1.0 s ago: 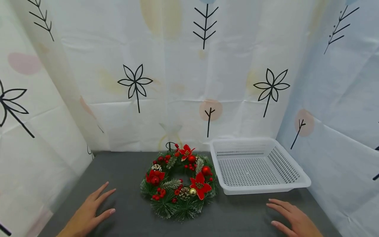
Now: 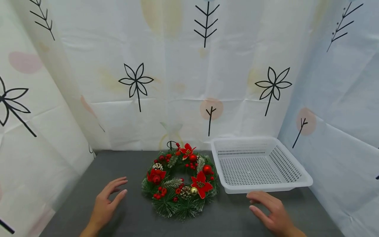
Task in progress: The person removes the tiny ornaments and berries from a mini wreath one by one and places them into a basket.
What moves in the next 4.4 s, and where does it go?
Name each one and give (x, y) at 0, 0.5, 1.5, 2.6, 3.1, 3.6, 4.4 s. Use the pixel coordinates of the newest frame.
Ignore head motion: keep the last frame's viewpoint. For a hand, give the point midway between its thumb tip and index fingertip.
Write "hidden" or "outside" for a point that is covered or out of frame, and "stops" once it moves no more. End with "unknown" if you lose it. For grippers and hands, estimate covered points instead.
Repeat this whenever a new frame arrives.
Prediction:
left hand: (125, 186) (126, 181) (133, 174) (140, 177) (143, 177) stops
right hand: (248, 203) (237, 191) (214, 158) (199, 143) (194, 147) (192, 152) (190, 157)

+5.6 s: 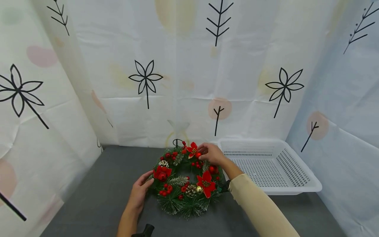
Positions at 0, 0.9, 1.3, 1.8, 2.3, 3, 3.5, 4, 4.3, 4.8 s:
small red ball ornament: (198, 155) (203, 150) (209, 150) (216, 153) (218, 153) (223, 147) (227, 141) (231, 139) (232, 140) (232, 145)
right hand: (197, 154) (203, 150) (209, 150) (215, 152) (218, 152) (222, 147) (228, 140) (231, 138) (232, 139) (232, 144)

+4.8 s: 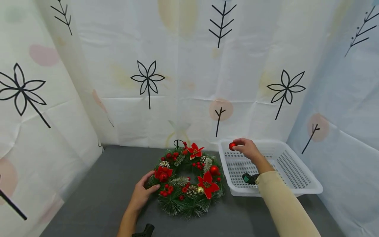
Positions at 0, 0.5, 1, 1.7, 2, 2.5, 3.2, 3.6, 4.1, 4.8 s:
small red ball ornament: (233, 146) (231, 149) (230, 155) (232, 161) (232, 161) (232, 162) stops
right hand: (233, 145) (231, 149) (230, 154) (232, 161) (232, 162) (232, 164) (233, 160) (230, 154) (225, 155) (219, 165)

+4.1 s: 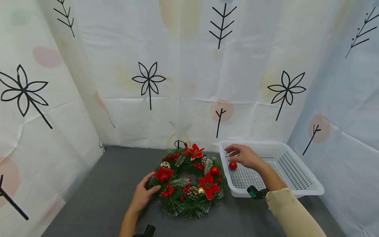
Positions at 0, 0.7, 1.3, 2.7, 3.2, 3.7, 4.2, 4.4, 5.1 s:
right hand: (226, 156) (219, 166) (214, 170) (210, 173) (211, 173) stops

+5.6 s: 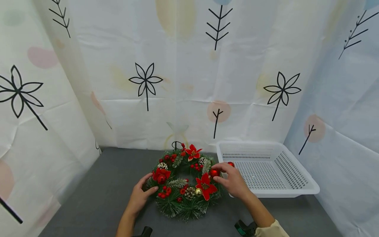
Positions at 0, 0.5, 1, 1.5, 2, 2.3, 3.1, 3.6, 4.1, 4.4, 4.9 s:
small red ball ornament: (215, 173) (215, 173) (215, 171) (215, 169) (215, 164) (217, 161) (223, 153) (224, 152) (226, 151) stops
right hand: (212, 174) (212, 174) (212, 172) (212, 170) (212, 165) (213, 162) (221, 153) (222, 151) stops

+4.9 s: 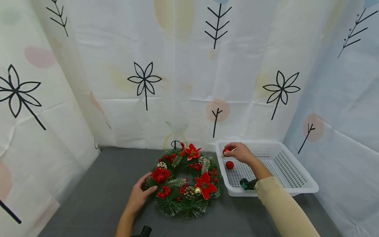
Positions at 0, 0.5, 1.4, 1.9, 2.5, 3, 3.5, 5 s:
small red ball ornament: (227, 152) (230, 156) (235, 158) (238, 157) (240, 164) (239, 166) stops
right hand: (224, 152) (228, 157) (234, 158) (237, 158) (239, 165) (238, 166) (239, 163) (229, 160)

